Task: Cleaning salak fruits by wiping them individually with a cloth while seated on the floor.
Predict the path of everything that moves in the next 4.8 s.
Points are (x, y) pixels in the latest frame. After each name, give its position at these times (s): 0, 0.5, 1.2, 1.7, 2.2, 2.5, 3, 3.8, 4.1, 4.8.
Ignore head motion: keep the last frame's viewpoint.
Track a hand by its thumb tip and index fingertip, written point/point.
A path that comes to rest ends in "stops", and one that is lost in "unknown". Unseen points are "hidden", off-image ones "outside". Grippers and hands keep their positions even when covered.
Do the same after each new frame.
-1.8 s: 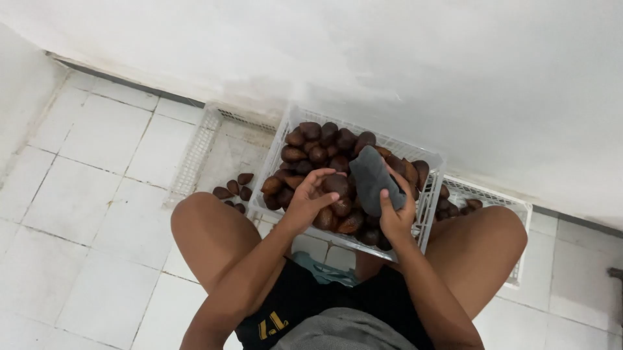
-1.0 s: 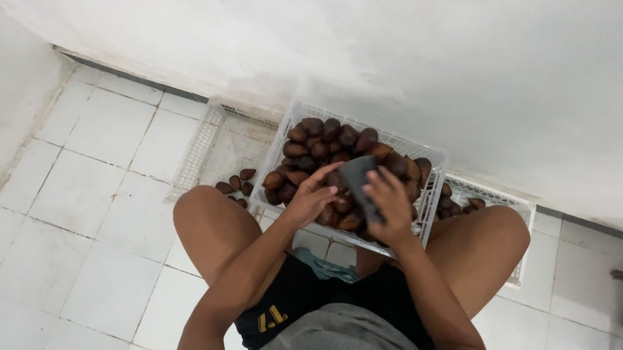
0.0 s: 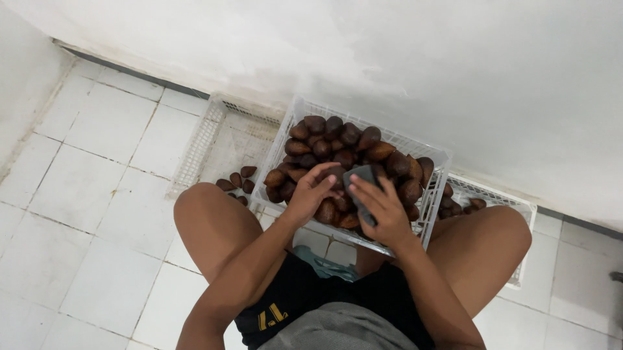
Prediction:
dark brown salak fruit: (334, 178) (332, 175) (332, 175) (331, 175) (332, 175) (336, 178) (333, 175) (340, 181) (344, 189) (335, 185)
left hand: (334, 177)/(338, 165) (336, 180)/(336, 162) (341, 183)/(331, 162) (340, 182)/(330, 162) (336, 180)/(331, 161) (338, 183)/(334, 165) (341, 191)/(332, 165) (345, 194)/(341, 167) (349, 199)/(347, 178) (342, 184)/(341, 172)
right hand: (361, 200)/(349, 185) (364, 199)/(349, 183) (366, 194)/(350, 182) (361, 200)/(344, 189) (363, 196)/(348, 185) (366, 198)/(348, 186) (369, 203)/(365, 184) (365, 199)/(367, 181) (358, 183)/(352, 165) (338, 206)/(341, 179)

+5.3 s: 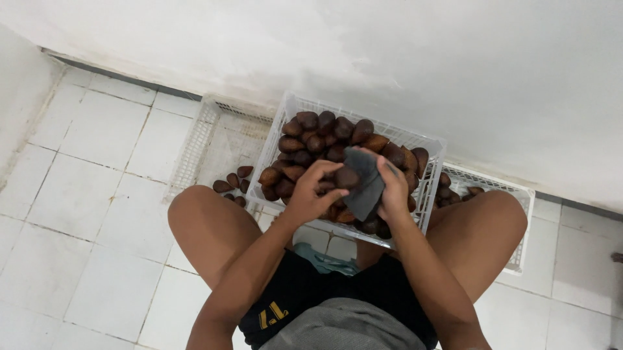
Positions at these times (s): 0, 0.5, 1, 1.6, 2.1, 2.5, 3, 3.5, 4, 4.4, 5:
gray cloth: (364, 184) (353, 188) (362, 175) (386, 177) (372, 176) (356, 186) (356, 176) (375, 180) (367, 177) (358, 180) (351, 176)
dark brown salak fruit: (344, 178) (339, 181) (333, 174) (317, 163) (336, 176) (339, 191) (336, 189) (351, 193) (344, 192) (345, 183) (332, 188)
left hand: (347, 189)/(342, 164) (346, 194)/(341, 172) (337, 187)/(332, 166) (321, 171)/(313, 149) (341, 188)/(326, 175) (347, 203)/(336, 193) (355, 197)/(344, 178) (354, 206)/(347, 183) (349, 203)/(343, 189) (354, 192)/(345, 169) (346, 193)/(342, 181)
right hand: (377, 153)/(362, 147) (352, 175)/(343, 158) (348, 197)/(355, 164) (415, 153)/(398, 140) (362, 203)/(365, 170) (349, 196)/(344, 192) (345, 191)/(340, 166) (400, 153)/(375, 168) (363, 179)/(355, 185) (370, 164)/(350, 158) (342, 206)/(337, 182)

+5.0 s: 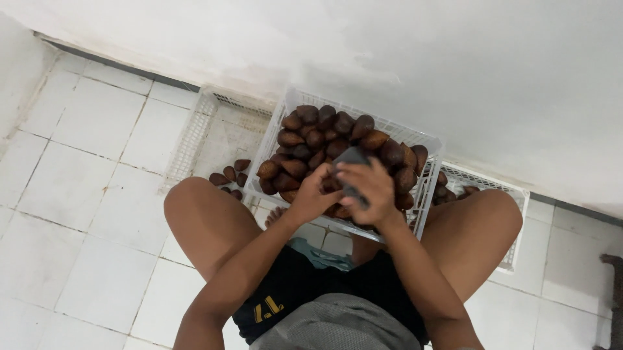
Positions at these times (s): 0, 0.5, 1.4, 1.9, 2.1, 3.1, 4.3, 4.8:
gray cloth: (352, 171) (389, 174) (366, 183) (389, 166) (355, 178) (396, 178) (392, 180) (389, 180)
dark brown salak fruit: (333, 183) (346, 181) (350, 184) (351, 182) (334, 182) (340, 186) (334, 181) (325, 176)
left hand: (347, 189)/(342, 176) (352, 194)/(345, 168) (355, 195)/(350, 178) (344, 188)/(345, 175) (342, 191)/(343, 180) (330, 189)/(340, 166) (329, 188)/(335, 166) (324, 180)/(326, 159)
right hand: (343, 201)/(338, 177) (419, 138)/(383, 149) (384, 161)/(359, 171) (398, 190)/(378, 164) (344, 210)/(336, 181) (415, 145)/(375, 149) (422, 147)/(381, 148) (425, 147)/(383, 146)

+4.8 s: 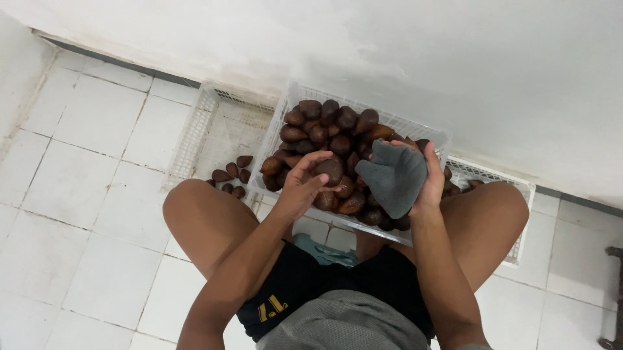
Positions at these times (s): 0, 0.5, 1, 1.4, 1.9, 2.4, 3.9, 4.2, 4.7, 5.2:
gray cloth: (393, 176) (373, 182) (249, 186) (166, 174) (236, 208) (259, 196) (373, 179) (395, 182) (424, 188) (419, 182)
dark brown salak fruit: (328, 172) (317, 173) (229, 175) (138, 145) (217, 185) (233, 190) hidden hidden hidden hidden
left hand: (327, 176)/(329, 155) (316, 169)/(320, 157) (236, 176)/(220, 168) (72, 134)/(95, 132) (158, 137)/(144, 128) (166, 138)/(155, 127) (359, 154)/(351, 167) (387, 163)/(385, 159) (422, 181)/(418, 144) (425, 175)/(422, 151)
right hand: (430, 142)/(386, 142) (392, 157)/(377, 142) (227, 193)/(223, 159) (129, 156)/(142, 123) (213, 193)/(220, 180) (237, 200)/(239, 200) (407, 168)/(436, 131) (408, 180)/(404, 162) (436, 168)/(422, 174) (427, 188)/(453, 138)

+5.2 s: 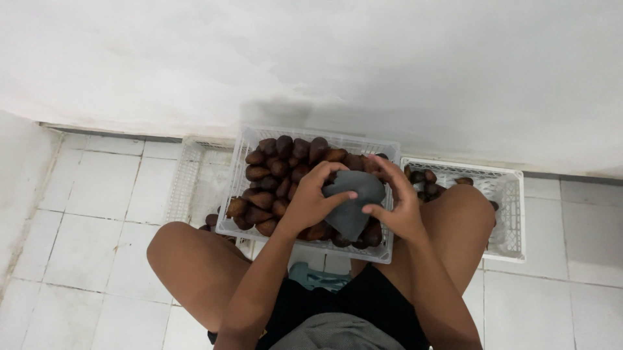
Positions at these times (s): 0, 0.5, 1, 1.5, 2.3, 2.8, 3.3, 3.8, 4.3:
gray cloth: (351, 201) (391, 174) (412, 166) (397, 174) (375, 172) (328, 167) (316, 169) (336, 168) (340, 179)
reddish brown salak fruit: hidden hidden (330, 196) (326, 183) (314, 185) (289, 193) (283, 194) (281, 200) (281, 207)
left hand: (355, 194)/(349, 172) (336, 168)/(334, 159) (335, 206)/(332, 186) (321, 184)/(321, 169) (315, 187)/(305, 179) (292, 196)/(278, 193) (280, 197)/(267, 195) (280, 204)/(267, 199) (280, 208)/(283, 197)
right hand: (358, 207)/(375, 154) (390, 177)/(410, 157) (425, 170)/(436, 151) (398, 177)/(413, 162) (379, 185)/(393, 167) (339, 176)/(337, 158) (326, 181)/(330, 160) (345, 172)/(350, 154) (348, 180)/(357, 158)

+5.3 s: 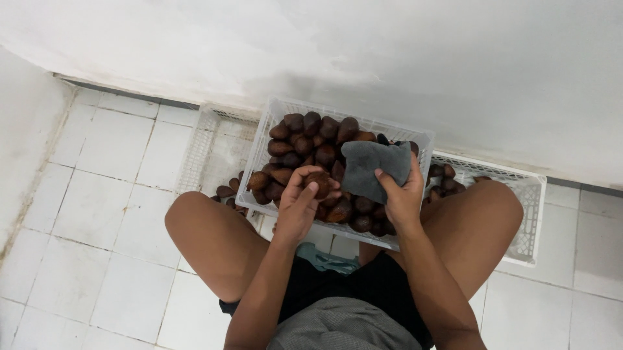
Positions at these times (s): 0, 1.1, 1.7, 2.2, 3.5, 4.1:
gray cloth: (375, 169) (428, 172) (442, 180) (440, 182) (571, 173) hidden
reddish brown salak fruit: (317, 185) (383, 177) (408, 195) (409, 197) (576, 145) hidden
left hand: (314, 183)/(320, 173) (371, 159)/(390, 160) (398, 178)/(418, 184) (405, 179)/(421, 180) (583, 145)/(563, 129) (498, 155)/(497, 155)
right hand: (376, 169)/(388, 151) (433, 175)/(447, 159) (442, 184)/(458, 173) (438, 185)/(455, 176) (560, 160)/(585, 147) (467, 197)/(471, 201)

